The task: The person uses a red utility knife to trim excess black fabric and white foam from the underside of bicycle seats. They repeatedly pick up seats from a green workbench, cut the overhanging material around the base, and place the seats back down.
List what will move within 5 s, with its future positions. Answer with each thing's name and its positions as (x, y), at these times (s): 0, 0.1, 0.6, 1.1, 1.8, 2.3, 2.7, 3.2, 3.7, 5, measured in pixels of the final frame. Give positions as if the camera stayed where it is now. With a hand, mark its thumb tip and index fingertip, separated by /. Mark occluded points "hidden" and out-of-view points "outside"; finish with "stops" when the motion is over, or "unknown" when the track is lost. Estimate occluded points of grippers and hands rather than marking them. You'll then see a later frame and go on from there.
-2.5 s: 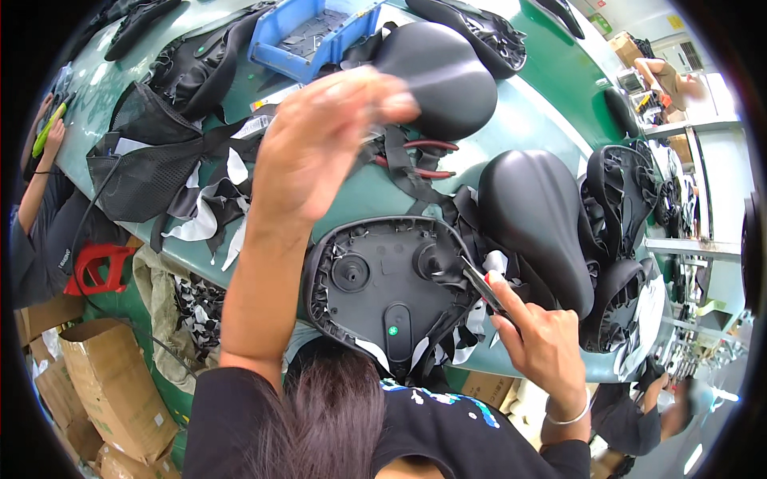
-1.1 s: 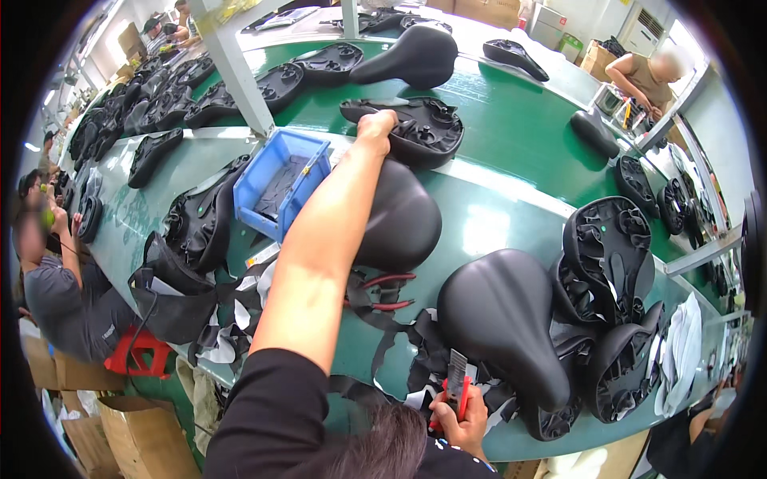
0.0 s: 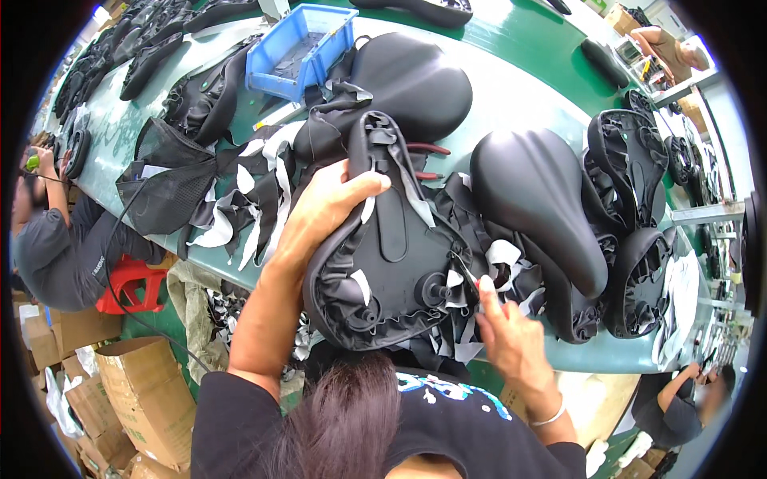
red utility knife: (475, 283) (472, 311) (500, 259) (475, 283) (482, 236) (503, 276) (500, 244) (469, 356) (554, 210) (551, 47)
black bicycle seat: (381, 251) (384, 261) (397, 278) (386, 279) (405, 233) (421, 281) (422, 280) (423, 285) (397, 255) (408, 0)
black bicycle seat: (605, 62) (605, 62) (605, 62) (605, 62) (605, 62) (605, 62) (605, 62) (605, 62) (605, 62) outside
black fabric trim strip: hidden hidden (456, 270) (415, 226) (416, 161) (310, 218) (487, 204) (296, 197) hidden hidden
left hand: (381, 180)/(379, 183) (372, 195)/(371, 197) (421, 236)/(384, 228) (394, 176)/(392, 195) (393, 113)/(417, 134) (151, 140)/(164, 179) (458, 201)/(457, 206) (98, 125)/(147, 130) (380, 168)/(379, 185) (446, 80)/(473, 97)
right hand: (484, 322)/(481, 280) (466, 340)/(478, 297) (494, 281)/(509, 247) (481, 322)/(480, 275) (492, 271)/(492, 224) (523, 308)/(511, 266) (511, 269)/(498, 223) (467, 379)/(484, 335) (535, 240)/(563, 195) (550, 60)/(544, 45)

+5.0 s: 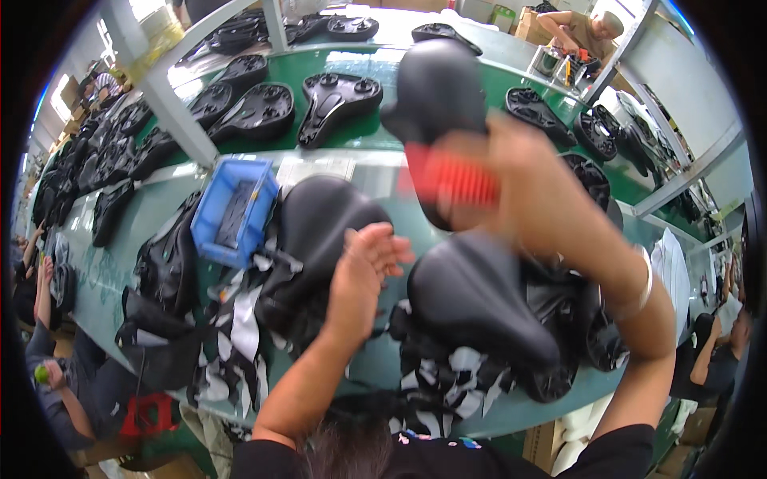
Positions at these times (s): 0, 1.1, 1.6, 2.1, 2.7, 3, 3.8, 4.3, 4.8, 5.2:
red utility knife: (449, 177) (447, 377) (438, 412) (476, 322) (436, 372) (444, 415) (445, 345) (450, 373) (459, 431) (444, 376)
black bicycle seat: (437, 102) (348, 361) (360, 379) (369, 382) (373, 397) (377, 395) (411, 382) (397, 389) (410, 384) (384, 373)
black and white fabric trim strip: hidden hidden hidden (435, 368) (377, 385) (318, 396) (306, 444) (378, 369) (289, 404) (317, 336)
left hand: (360, 243)/(393, 240) (305, 350)/(313, 321) (306, 369)/(305, 358) (313, 391)/(272, 375) (399, 384)/(375, 391) (282, 364)/(297, 378) (275, 416)/(331, 429) (391, 385)/(383, 368) (161, 353)/(183, 376) (337, 381)/(321, 361)
right hand: (450, 197)/(442, 177) (450, 388)/(445, 356) (440, 426)/(439, 395) (451, 346)/(458, 309) (450, 395)/(426, 367) (446, 434)/(452, 398) (464, 357)/(429, 341) (468, 391)/(449, 357) (456, 451)/(469, 414) (419, 403)/(453, 353)

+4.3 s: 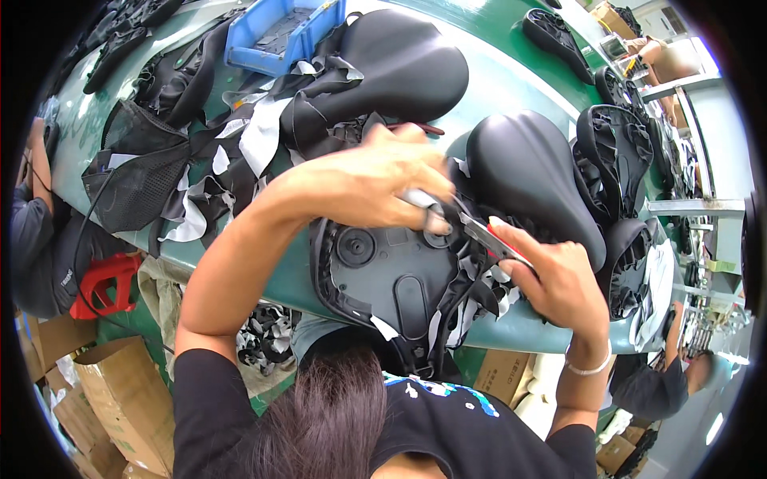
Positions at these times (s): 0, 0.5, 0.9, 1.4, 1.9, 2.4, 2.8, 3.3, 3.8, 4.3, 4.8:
red utility knife: (491, 242) (471, 326) (482, 246) (434, 329) (478, 336) (599, 34) (509, 21) (537, 170) (500, 242) (515, 292) (493, 230)
black bicycle seat: (393, 273) (406, 270) (376, 253) (378, 224) (379, 236) (392, 44) outside stops
black bicycle seat with green sticker: (557, 42) (557, 42) (557, 42) (557, 42) (557, 42) (557, 42) outside (430, 176) (396, 230) (375, 264) (386, 271)
black and white fabric trim strip: (429, 204) (363, 160) (364, 141) (364, 141) hidden hidden hidden hidden hidden hidden hidden
black and white fabric trim strip: hidden hidden hidden hidden hidden hidden hidden hidden hidden (450, 259) (457, 228)
left hand: (440, 229)/(427, 210) (176, 14)/(180, 72) (366, 214)/(357, 177) (400, 298)/(405, 289) (382, 168)/(387, 172) (343, 1)/(349, 28) (434, 165)/(425, 162) (380, 101)/(418, 117) (419, 172)/(412, 145) (351, 214)/(331, 190) (444, 225)/(450, 202)
right hand: (505, 270)/(497, 221) (466, 350)/(485, 308) (446, 275)/(495, 223) (453, 342)/(436, 317) (483, 350)/(482, 318) (576, 43)/(574, 29) (495, 14)/(505, 16) (524, 195)/(522, 171) (504, 265)/(482, 235) (475, 311)/(501, 270) (474, 264)/(499, 204)

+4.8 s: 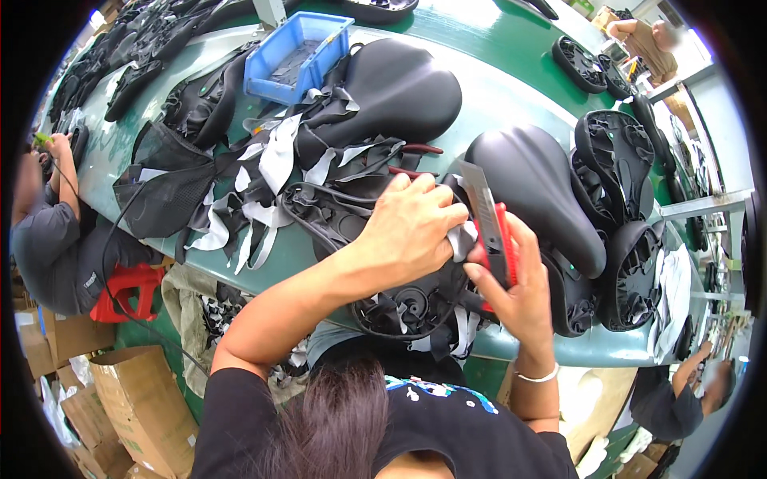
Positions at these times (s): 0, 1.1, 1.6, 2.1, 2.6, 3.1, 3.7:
red utility knife: (493, 239) (473, 261) (478, 250) (482, 253) (498, 223) (484, 259) (478, 283)
black bicycle seat with green sticker: (389, 275) (392, 272) (396, 273) (403, 250) (419, 265) (413, 280) (404, 243)
black and white fabric trim strip: (461, 239) (448, 197) (447, 188) (417, 181) (394, 200) (343, 178) hidden
left hand: (448, 236)/(453, 215) (461, 198)/(429, 188) (463, 194)/(439, 179) (433, 196)/(409, 182) (357, 165)/(395, 176) (296, 150)/(293, 133) (400, 263)/(348, 190)
right hand: (475, 272)/(497, 214) (479, 301)/(484, 257) (482, 283)/(484, 242) (485, 276)/(491, 235) (510, 247)/(493, 214) (501, 294)/(492, 250) (472, 302)/(494, 257)

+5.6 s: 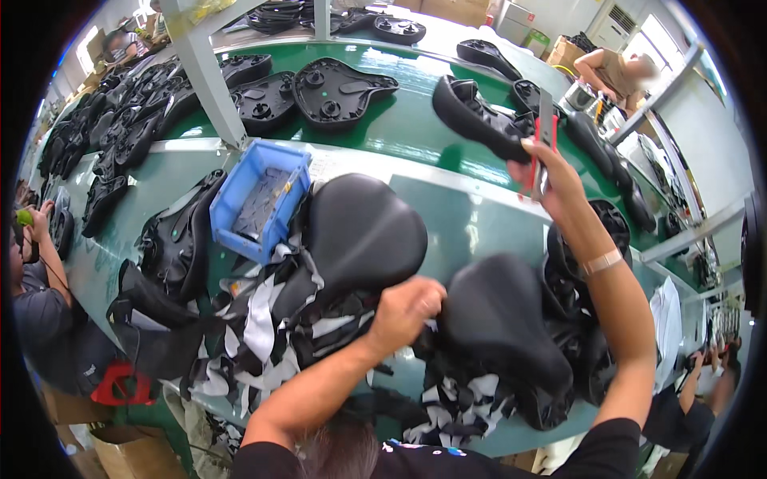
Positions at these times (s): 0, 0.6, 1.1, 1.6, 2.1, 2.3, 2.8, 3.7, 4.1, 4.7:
red utility knife: (542, 146) (474, 408) (450, 428) (492, 375) (464, 411) (446, 420) (451, 398) (461, 406) (471, 432) (581, 348)
black bicycle seat with green sticker: (479, 117) (369, 401) (372, 411) (363, 426) (369, 444) (367, 443) (377, 422) (374, 456) (386, 457) (411, 391)
black and white fabric trim strip: hidden hidden (427, 404) (448, 387) (414, 374) (373, 366) (433, 339) (381, 392) (414, 372) hidden
left hand: (436, 294)/(439, 296) (383, 361)/(368, 319) (361, 359)/(351, 338) (318, 385)/(291, 358) (413, 402)/(403, 395) (367, 354)/(383, 361) (408, 381)/(395, 359) (345, 410)/(347, 396) (383, 326)/(404, 328) (386, 327)/(394, 327)
right hand: (526, 144)/(528, 141) (479, 424)/(477, 404) (446, 446)/(458, 417) (470, 390)/(489, 357) (459, 422)/(462, 392) (456, 443)/(453, 414) (464, 416)/(461, 390) (477, 426)/(473, 399) (473, 450)/(481, 423) (550, 355)/(561, 333)

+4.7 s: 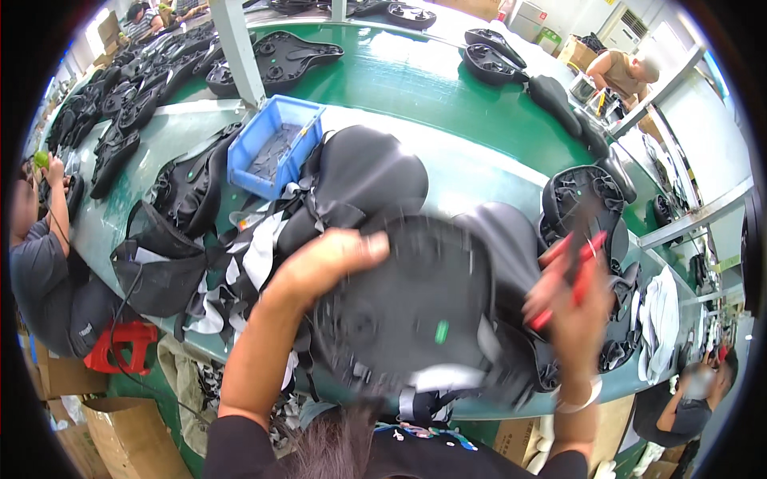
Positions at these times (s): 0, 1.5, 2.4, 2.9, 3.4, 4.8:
red utility knife: (573, 269) (487, 342) (457, 395) (481, 297) (455, 365) (454, 315)
black bicycle seat with green sticker: (407, 305) (390, 64) hidden hidden hidden hidden
black bicycle seat with green sticker: (494, 66) (409, 301) (373, 341) (377, 345) (378, 346) (398, 356)
black and white fabric trim strip: hidden hidden (439, 342) (452, 310) (390, 273) (410, 298)
left hand: (385, 243)/(392, 256) (407, 269)/(411, 240) (344, 307)/(342, 289) (386, 330)/(379, 295) (405, 277)/(402, 289) (389, 317)/(380, 302)
right hand: (543, 275)/(552, 257) (471, 366)/(483, 336) (459, 418)/(465, 385) (456, 320)/(473, 284) (454, 391)/(463, 352) (472, 334)/(458, 301)

